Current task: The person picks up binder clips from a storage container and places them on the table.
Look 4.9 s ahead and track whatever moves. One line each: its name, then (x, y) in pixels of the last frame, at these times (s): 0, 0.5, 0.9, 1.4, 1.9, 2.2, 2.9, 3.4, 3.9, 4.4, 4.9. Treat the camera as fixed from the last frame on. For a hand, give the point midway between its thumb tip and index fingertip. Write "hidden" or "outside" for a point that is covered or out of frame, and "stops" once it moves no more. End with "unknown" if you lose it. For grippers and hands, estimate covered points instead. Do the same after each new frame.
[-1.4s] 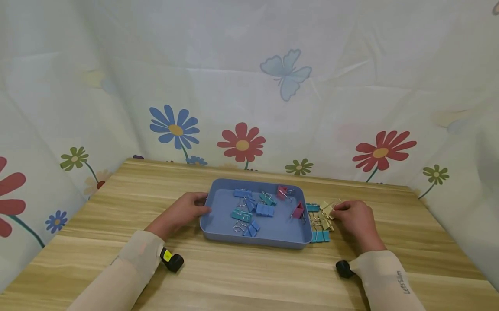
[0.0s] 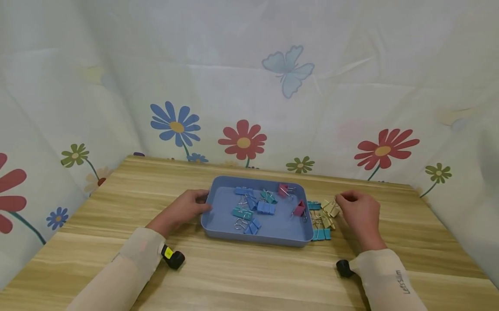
right hand: (340, 193) (328, 187) (315, 186) (303, 190) (291, 196) (285, 198) (273, 205) (264, 207) (254, 212) (247, 216) (246, 218)

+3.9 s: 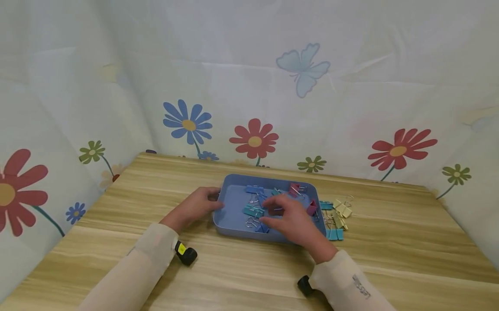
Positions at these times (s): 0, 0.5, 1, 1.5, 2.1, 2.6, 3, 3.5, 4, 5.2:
blue binder clip: (263, 227) (263, 227) (260, 227) (258, 226) (264, 228) (277, 225) (297, 204) (328, 190) (351, 202) (354, 227)
right hand: (265, 211) (259, 215) (258, 217) (259, 217) (266, 220) (279, 213) (303, 193) (337, 182) (359, 191) (364, 217)

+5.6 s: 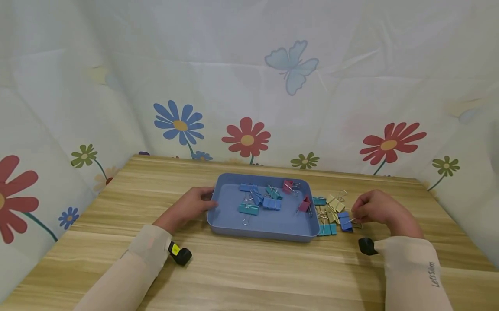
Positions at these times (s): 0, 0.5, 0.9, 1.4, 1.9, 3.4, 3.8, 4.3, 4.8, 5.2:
right hand: (354, 212) (354, 212) (352, 208) (351, 203) (341, 197) (300, 205) (297, 207) (294, 213) (296, 211) (291, 205)

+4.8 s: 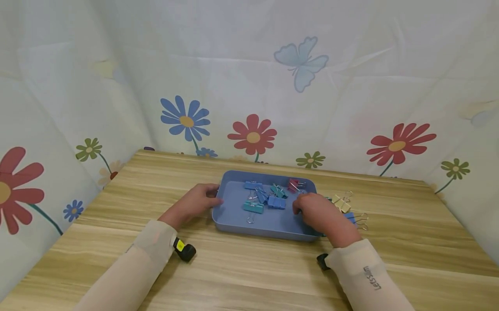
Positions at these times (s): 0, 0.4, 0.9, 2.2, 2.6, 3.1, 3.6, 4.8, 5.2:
pink binder clip: hidden hidden (303, 209) (342, 185) (358, 189) (364, 198) (363, 205) (360, 211) (360, 211)
right hand: (302, 210) (297, 205) (304, 200) (348, 178) (364, 182) (368, 193) (368, 201) (363, 212) (362, 212)

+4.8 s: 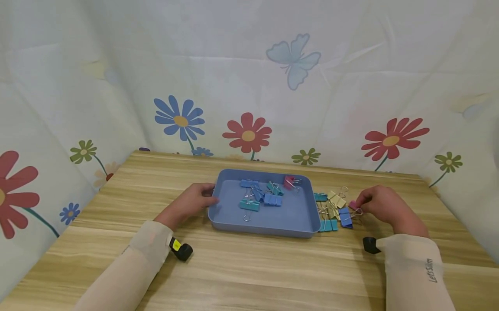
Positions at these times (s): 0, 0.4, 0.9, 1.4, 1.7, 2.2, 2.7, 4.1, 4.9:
right hand: (357, 207) (357, 208) (361, 207) (357, 196) (347, 188) (335, 186) (323, 182) (295, 186) (293, 189)

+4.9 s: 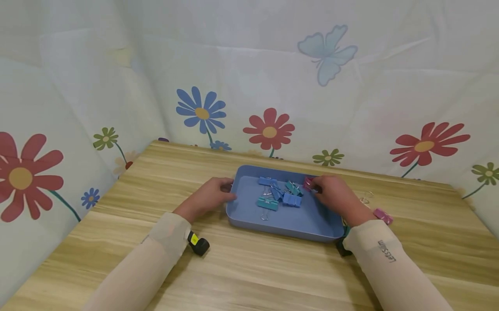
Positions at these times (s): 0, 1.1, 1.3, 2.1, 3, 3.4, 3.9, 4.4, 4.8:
pink binder clip: (308, 183) (317, 190) (322, 191) (349, 209) (370, 244) (369, 249) stops
right hand: (314, 191) (322, 189) (329, 190) (358, 207) (374, 233) (371, 236) stops

